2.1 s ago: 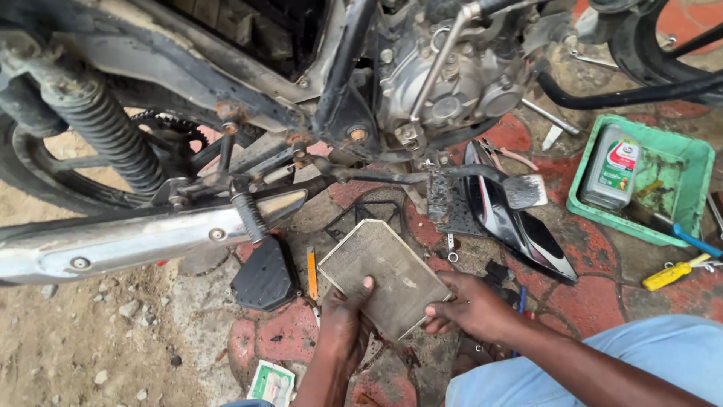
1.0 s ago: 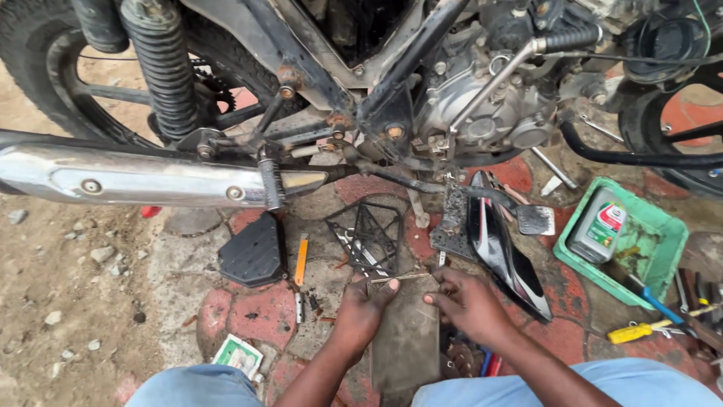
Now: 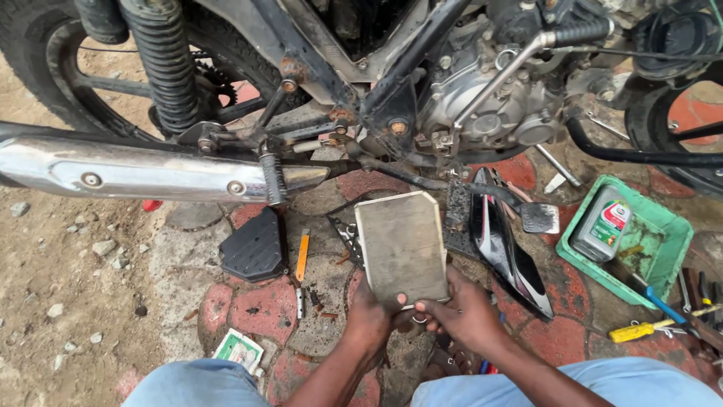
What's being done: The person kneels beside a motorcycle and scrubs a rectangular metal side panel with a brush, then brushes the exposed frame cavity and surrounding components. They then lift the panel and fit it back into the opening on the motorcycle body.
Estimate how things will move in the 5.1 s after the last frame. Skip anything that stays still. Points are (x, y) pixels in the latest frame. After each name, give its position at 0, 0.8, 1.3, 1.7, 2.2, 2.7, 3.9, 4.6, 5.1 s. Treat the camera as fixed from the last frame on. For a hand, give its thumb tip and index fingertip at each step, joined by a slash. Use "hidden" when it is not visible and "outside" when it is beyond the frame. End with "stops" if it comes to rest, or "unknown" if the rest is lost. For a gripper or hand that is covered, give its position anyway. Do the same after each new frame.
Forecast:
rectangular metal mesh panel: (402, 251) (404, 300) (387, 292) (399, 300) (353, 261) (375, 287) (461, 310) stops
dark cloth rag: (482, 282) (482, 282) (482, 282) (482, 282) (457, 309) (492, 281) (379, 291) (360, 279) (342, 281)
left hand: (401, 296)/(392, 267) (398, 277)/(391, 267) (367, 264)/(365, 254) (380, 275)/(376, 263) (331, 239)/(329, 227) (351, 246)/(369, 246) (336, 242)/(372, 231) (360, 253)/(387, 260) (334, 246)/(369, 243)
right hand: (419, 304)/(424, 278) (430, 278)/(423, 288) (411, 292)/(410, 300) (416, 284)/(424, 293) (462, 301)/(467, 277) (485, 286)/(483, 274) (377, 292)/(382, 260) (353, 240)/(364, 245) (342, 261)/(353, 272)

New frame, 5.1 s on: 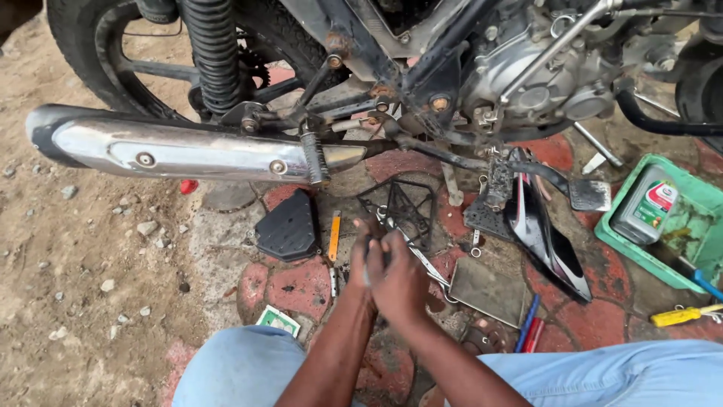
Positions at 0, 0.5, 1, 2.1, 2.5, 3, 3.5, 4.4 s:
dark cloth rag: (375, 262) (406, 280) (393, 284) (392, 260) (403, 243) (400, 235) (416, 224) (405, 268)
left hand: (366, 229)/(399, 227) (366, 237)/(409, 239) (355, 232)/(405, 225) (349, 234)/(366, 212) (373, 230)/(404, 233) (348, 238)/(361, 211) (334, 231)/(352, 199) (371, 246)/(366, 255)
right hand: (373, 244)/(384, 255) (390, 240)/(406, 247) (382, 257)/(390, 271) (383, 242)/(392, 247) (397, 224)/(401, 228) (400, 217)/(403, 222) (404, 215)/(417, 215) (405, 261)/(403, 253)

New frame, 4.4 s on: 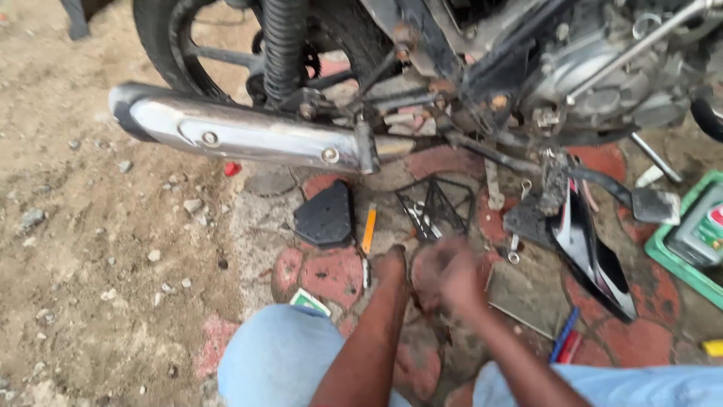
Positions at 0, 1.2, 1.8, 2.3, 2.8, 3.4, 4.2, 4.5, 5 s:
dark cloth rag: (441, 267) (407, 300) (416, 287) (416, 287) (416, 286) (448, 282) (263, 228) (287, 232) (318, 239)
blue-handled paintbrush: outside outside outside outside outside outside outside outside (672, 210)
left hand: (404, 244)/(398, 253) (406, 264)/(391, 232) (417, 258)/(401, 232) (425, 282)/(407, 252) (419, 267)/(419, 247) (443, 263)/(460, 275) (286, 219)/(283, 216) (296, 218)/(288, 215) (330, 231)/(323, 221)
right hand: (439, 260)/(438, 252) (403, 318)/(397, 291) (465, 250)/(443, 230) (408, 291)/(408, 297) (413, 309)/(406, 292) (461, 298)/(460, 287) unknown

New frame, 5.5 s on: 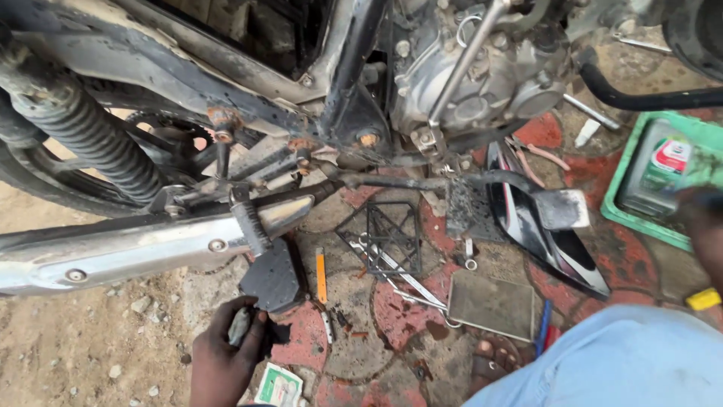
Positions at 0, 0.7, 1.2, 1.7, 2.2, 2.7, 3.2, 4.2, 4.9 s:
dark cloth rag: (249, 328) (240, 307) (200, 137) (231, 153) (224, 156) (227, 153) (225, 155) (222, 156) (212, 160)
blue-handled paintbrush: (683, 200) outside hidden (262, 246) (97, 10) (53, 53) (80, 47) outside outside
left hand: (263, 320)/(256, 308) (254, 289)/(246, 279) (214, 133)/(173, 114) (222, 131)/(236, 137) (219, 141)/(223, 139) (220, 139)/(223, 138) (221, 141)/(223, 139) (220, 144)/(222, 141) (211, 150)/(211, 146)
right hand: (672, 207)/(677, 214) outside outside (376, 207)/(394, 181) (216, 37)/(204, 5) (235, 53)/(228, 29) (248, 58)/(249, 26) (245, 10)/(263, 9) outside

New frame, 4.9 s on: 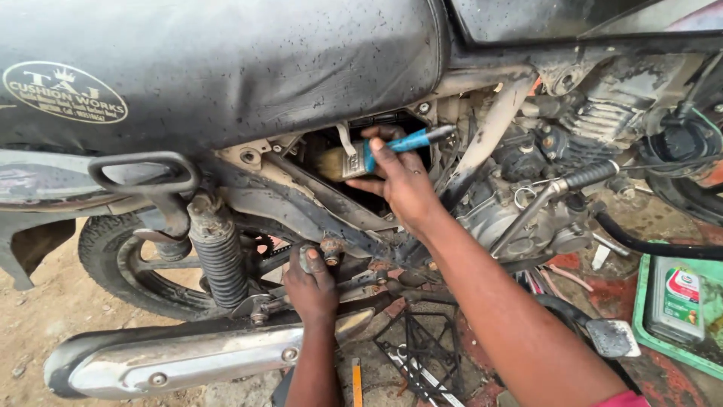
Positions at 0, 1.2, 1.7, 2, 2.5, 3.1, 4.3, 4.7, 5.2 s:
dark cloth rag: (307, 259) (307, 262) (307, 258) (309, 260) (309, 262) (307, 262) (308, 255) (306, 252) (303, 244)
blue-handled paintbrush: (373, 155) (361, 152) (367, 146) (373, 156) (344, 189) (326, 159) (344, 150) (335, 140) (319, 164)
left hand: (314, 252)/(302, 246) (312, 252)/(310, 247) (314, 252)/(301, 245) (313, 252)/(302, 247) (312, 251)/(306, 246) (311, 253)/(300, 246) (313, 245)/(307, 241) (309, 240)/(304, 236) (309, 238)/(300, 232)
right hand: (373, 145)/(369, 138) (354, 157)/(364, 143) (355, 152)/(365, 140) (357, 155)/(367, 152) (334, 193)/(333, 181) (340, 172)/(333, 161) (334, 150)/(336, 146) (328, 150)/(333, 143) (329, 165)/(326, 155)

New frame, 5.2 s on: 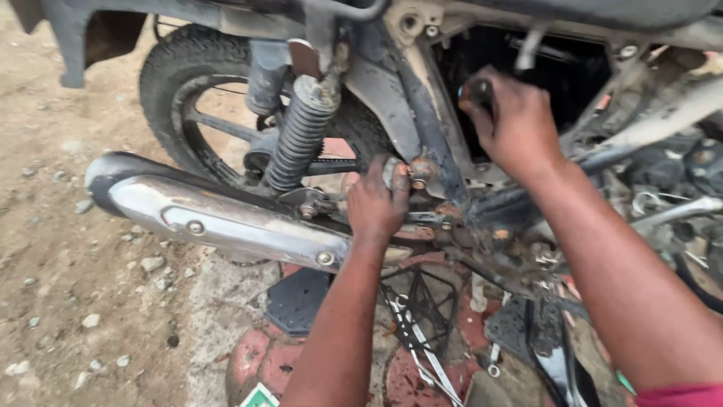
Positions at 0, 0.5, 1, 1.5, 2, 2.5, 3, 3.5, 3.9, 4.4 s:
dark cloth rag: (392, 173) (396, 179) (397, 178) (397, 177) (390, 178) (390, 184) (378, 187) (381, 178) (378, 179) (518, 367)
blue-handled paintbrush: (470, 93) (509, 98) (476, 121) (521, 90) (532, 90) (539, 100) (607, 110) (673, 201) (640, 331) (539, 357)
left hand: (406, 169)/(391, 160) (406, 169)/(391, 160) (409, 169)/(394, 160) (407, 170)/(393, 162) (405, 173)/(390, 162) (404, 175)/(390, 165) (393, 182)/(371, 170) (396, 169)/(383, 177) (389, 181)/(371, 181) (532, 323)/(515, 304)
right hand: (480, 98)/(486, 85) (486, 102)/(496, 96) (472, 125)/(480, 110) (500, 104)/(499, 100) (510, 94)/(518, 93) (508, 112)/(517, 104) (591, 118)/(610, 106) (686, 211)/(688, 204) (664, 334)/(649, 323) (517, 371)/(513, 342)

